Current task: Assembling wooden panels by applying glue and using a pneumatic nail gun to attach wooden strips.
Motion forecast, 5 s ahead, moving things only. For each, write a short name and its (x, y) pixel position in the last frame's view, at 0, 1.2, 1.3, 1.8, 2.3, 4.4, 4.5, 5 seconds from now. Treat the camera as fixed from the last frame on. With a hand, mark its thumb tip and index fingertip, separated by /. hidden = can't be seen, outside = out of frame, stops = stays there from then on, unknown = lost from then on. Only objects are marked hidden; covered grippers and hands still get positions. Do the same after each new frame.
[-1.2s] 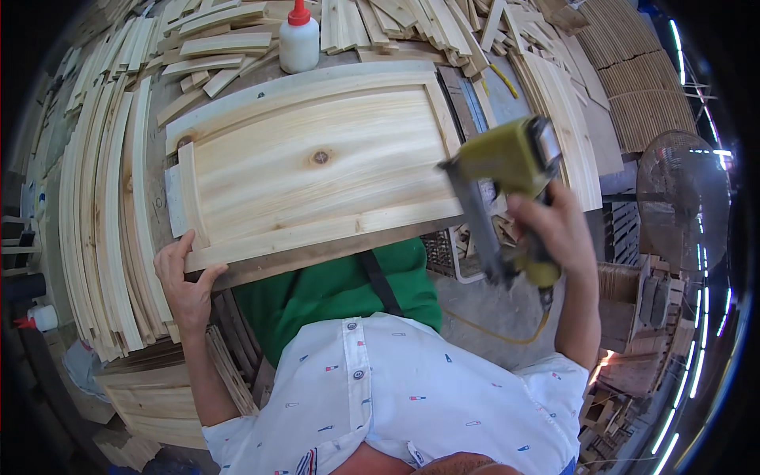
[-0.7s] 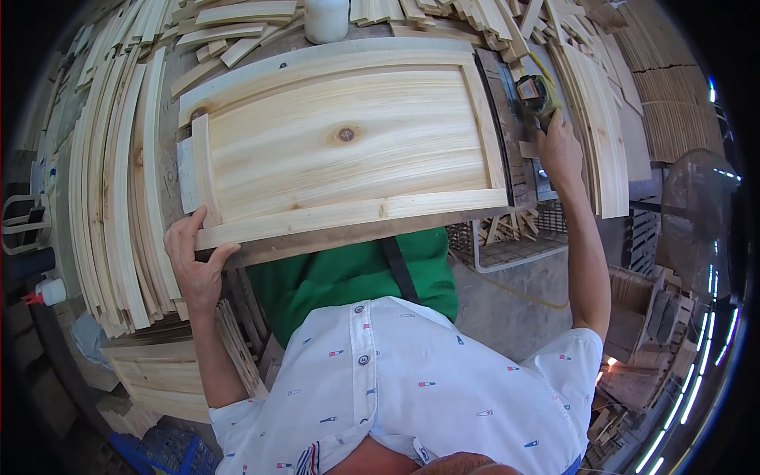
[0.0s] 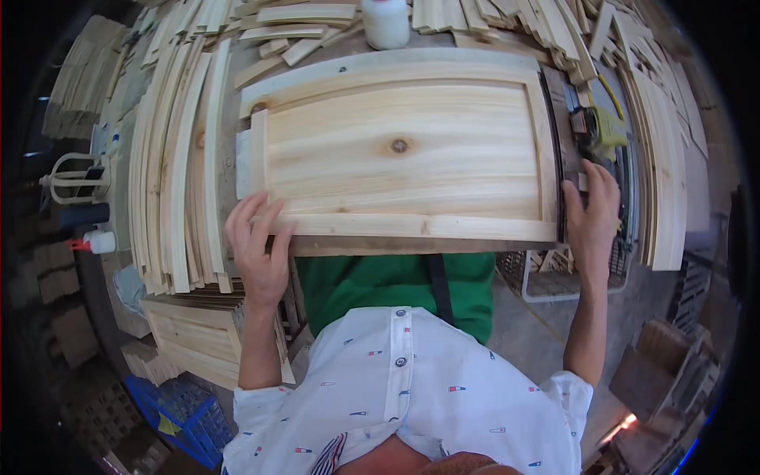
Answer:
olive-green pneumatic nail gun: (597, 131) (611, 307) (602, 308) (609, 312) (598, 303) (610, 313) (604, 303) (624, 293)
strip of silver nails: hidden (610, 203) (610, 203) (610, 203) (618, 200) (621, 259) (615, 247) hidden
left hand: (286, 227)/(279, 203) (542, 322)/(551, 297) (538, 318)/(541, 300) (511, 324)/(513, 314) (594, 204)/(595, 200) (520, 340)/(518, 328) (519, 338)/(523, 329) (525, 313)/(548, 289)
right hand: (571, 183)/(587, 160) (621, 315)/(610, 312) (612, 316)/(600, 313) (613, 319)/(602, 313) (607, 314)/(597, 309) (637, 319)/(628, 298) (635, 308)/(624, 289) (651, 320)/(634, 288)

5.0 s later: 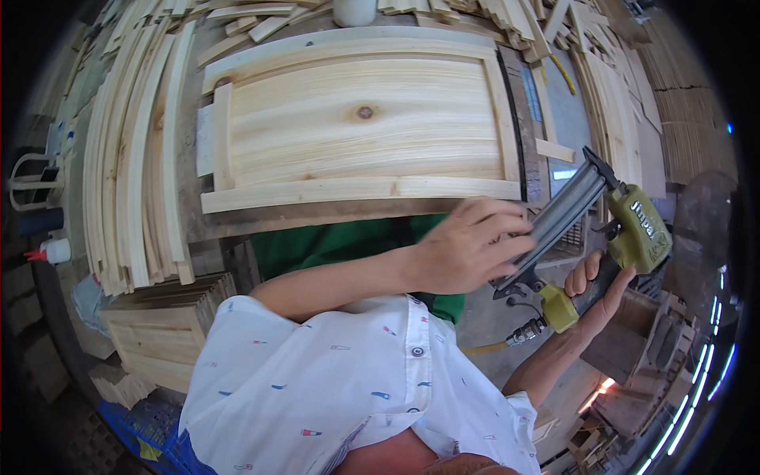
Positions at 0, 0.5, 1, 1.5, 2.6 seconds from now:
olive-green pneumatic nail gun: (600, 243) (518, 223) (506, 213) (579, 104) (554, 82)
left hand: (506, 272)/(527, 245) (353, 206)/(357, 179) (353, 206)/(355, 181) (353, 205)/(354, 181) (390, 210)/(391, 183)
right hand: (628, 270)/(606, 243) (521, 249)/(523, 239) (510, 245)/(516, 236) (577, 133)/(587, 126) (528, 122)/(538, 99)

